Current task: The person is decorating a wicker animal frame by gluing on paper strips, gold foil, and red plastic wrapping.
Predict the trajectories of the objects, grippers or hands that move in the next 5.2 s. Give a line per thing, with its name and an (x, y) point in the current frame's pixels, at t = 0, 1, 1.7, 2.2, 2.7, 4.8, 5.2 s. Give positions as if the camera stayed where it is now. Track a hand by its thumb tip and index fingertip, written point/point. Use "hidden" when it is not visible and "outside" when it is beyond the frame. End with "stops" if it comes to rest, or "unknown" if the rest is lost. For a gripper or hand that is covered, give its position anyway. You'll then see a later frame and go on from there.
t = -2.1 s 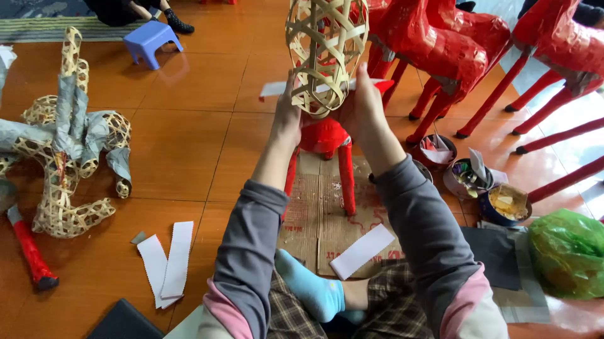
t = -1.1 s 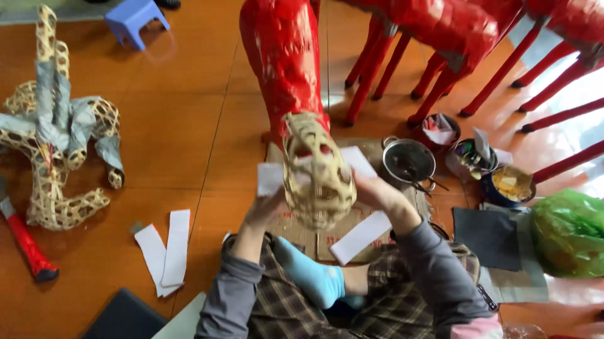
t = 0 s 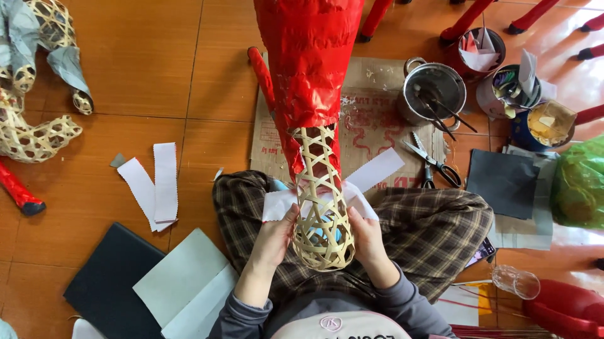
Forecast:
red-wrapped wicker horse frame: (310, 75) (319, 73) (310, 70) (308, 71) (300, 67) (309, 3) (315, 4)
red and white paper strip: (321, 202) (319, 198) (306, 197) (307, 197) (312, 190) hidden hidden
left hand: (305, 192)/(313, 207) (336, 208)/(321, 191) (319, 210)/(303, 178) (319, 210)/(296, 175) (324, 209)/(314, 172) (288, 99)/(268, 81) (290, 110)/(269, 89)
right hand: (343, 205)/(339, 185) (341, 202)/(338, 177) (335, 212)/(335, 179) (335, 205)/(346, 177) (337, 197)/(324, 185) outside (337, 115)/(367, 62)

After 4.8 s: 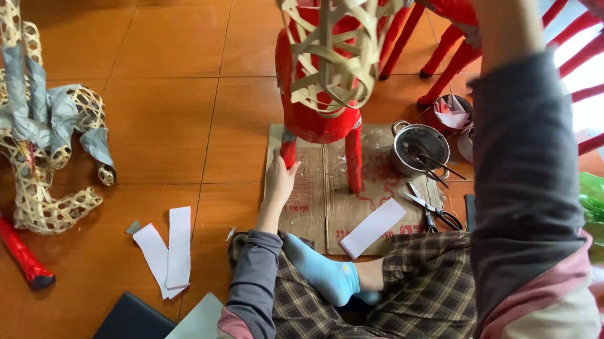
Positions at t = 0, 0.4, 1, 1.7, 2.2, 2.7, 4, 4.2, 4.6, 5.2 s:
white serrated paper strip: (373, 228) (373, 228) (373, 228) (373, 228) (373, 228) (405, 216) (353, 199) (359, 198) (344, 198) (335, 199)
thin glue brush: (430, 173) (430, 173) (430, 173) (430, 173) (430, 173) (431, 171) (415, 157) (430, 138) (361, 193) (339, 187)
left hand: (301, 163)/(283, 150) (303, 172)/(283, 156) (298, 167)/(287, 157) (306, 213)/(296, 202) (366, 233)/(351, 214) (366, 239)/(362, 231) (341, 218)/(330, 215) (346, 219)/(338, 214) (341, 216)/(330, 215) (341, 217)/(335, 221)
right hand: (402, 52)/(402, 28) (346, 174)/(366, 131) (352, 161)/(358, 141) (377, 207)/(385, 195) (373, 228)/(369, 213) (413, 176)/(414, 167) (421, 177)/(423, 170) (432, 170)/(427, 164) (387, 203)/(381, 199) (358, 209)/(348, 195)

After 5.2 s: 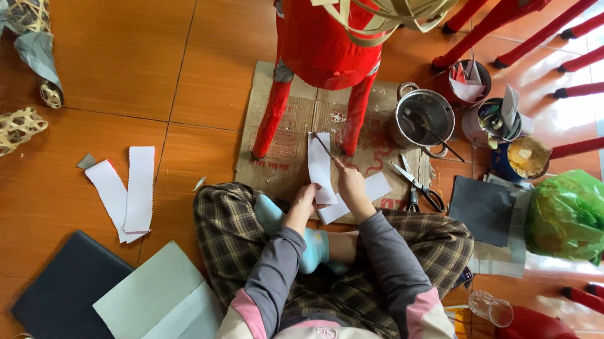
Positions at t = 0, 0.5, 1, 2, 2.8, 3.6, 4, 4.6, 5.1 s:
white serrated paper strip: (320, 168) (319, 166) (319, 169) (321, 168) (320, 169) (319, 168) (320, 169) (319, 168) (329, 181)
thin glue brush: (327, 151) (339, 213) (348, 185) (338, 149) (340, 149) (334, 177) (342, 179) (426, 145) (425, 147)
left hand: (323, 183)/(317, 185) (320, 188)/(317, 189) (320, 187)/(315, 187) (324, 186)/(317, 185) (322, 189)/(317, 186) (320, 190)/(315, 186) (322, 192)/(318, 186) (324, 192)/(322, 186) (329, 200)/(332, 184)
right hand: (344, 177)/(336, 160) (362, 234)/(352, 225) (367, 213)/(361, 196) (353, 173)/(345, 158) (356, 173)/(346, 160) (356, 185)/(348, 184) (364, 188)/(355, 184) (444, 173)/(440, 158) (361, 184)/(351, 193)

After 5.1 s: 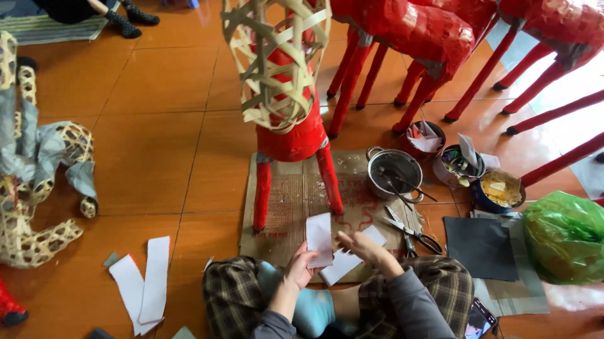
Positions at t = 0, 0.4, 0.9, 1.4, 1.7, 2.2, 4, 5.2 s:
white serrated paper strip: (319, 239) (281, 305) (260, 326) stops
gold foil sheet: hidden hidden hidden outside outside outside hidden (285, 316)
left hand: (318, 255)/(320, 240) (263, 325)/(264, 317) (211, 304)/(206, 314) (245, 253)/(238, 267) (241, 253)/(233, 262) (240, 253)/(231, 266) (232, 254)/(226, 261) (259, 279)/(261, 261)
right hand: (340, 233)/(336, 245) (314, 256)/(296, 260) (341, 261)/(336, 245) (523, 332)/outside outside outside unknown

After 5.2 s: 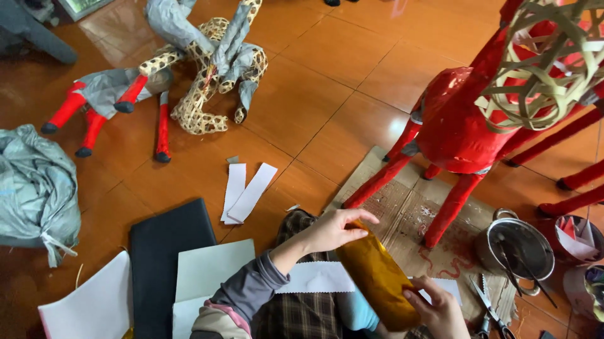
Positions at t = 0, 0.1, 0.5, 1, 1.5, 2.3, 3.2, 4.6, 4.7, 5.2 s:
gold foil sheet: (379, 275) (379, 274) (404, 268) (403, 274) (405, 275) (400, 300) (452, 236) (478, 237) (482, 219) (518, 122)
left hand: (367, 235)/(378, 223) (360, 231)/(370, 219) (322, 193)/(329, 186) outside outside (405, 298)/(418, 286) (388, 197)/(397, 190) (474, 145)/(477, 129) (450, 172)/(464, 165) (454, 39)/(472, 14)
right hand: (406, 293)/(408, 285) (412, 292)/(412, 289) (435, 293)/(434, 293) (430, 292)/(429, 292) (432, 293)/(431, 292) (419, 298)/(415, 290) (509, 259)/(502, 252) (506, 223)/(507, 209) (534, 206)/(537, 190) outside

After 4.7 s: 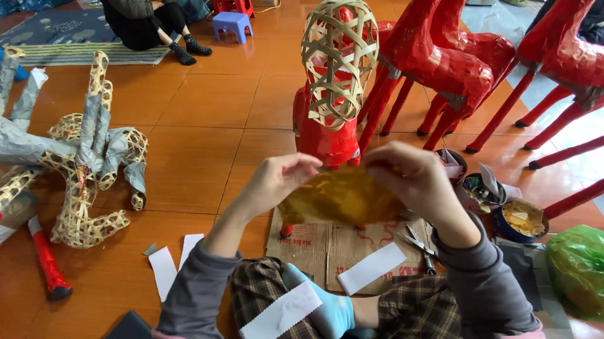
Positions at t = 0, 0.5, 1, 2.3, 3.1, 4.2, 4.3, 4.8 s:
red-wrapped wicker horse frame: (328, 127) (328, 127) (328, 127) (333, 118) (320, 115) (231, 175) (235, 180) (242, 198)
gold foil sheet: (342, 198) (335, 119) (337, 120) (334, 120) (320, 108) (232, 216) (242, 227) (265, 248)
left hand: (313, 172)/(319, 163) (262, 82)/(262, 63) (294, 95)/(292, 80) (326, 69)/(318, 75) (314, 60)/(333, 69) (174, 210)/(197, 191) (190, 231)/(218, 201) (223, 269)/(241, 226)
right hand: (367, 171)/(362, 160) (410, 84)/(415, 56) (379, 94)/(381, 74) (361, 88)/(374, 69) (342, 72)/(353, 51) (284, 217)/(297, 185) (281, 246)/(300, 202) (281, 296)/(270, 278)

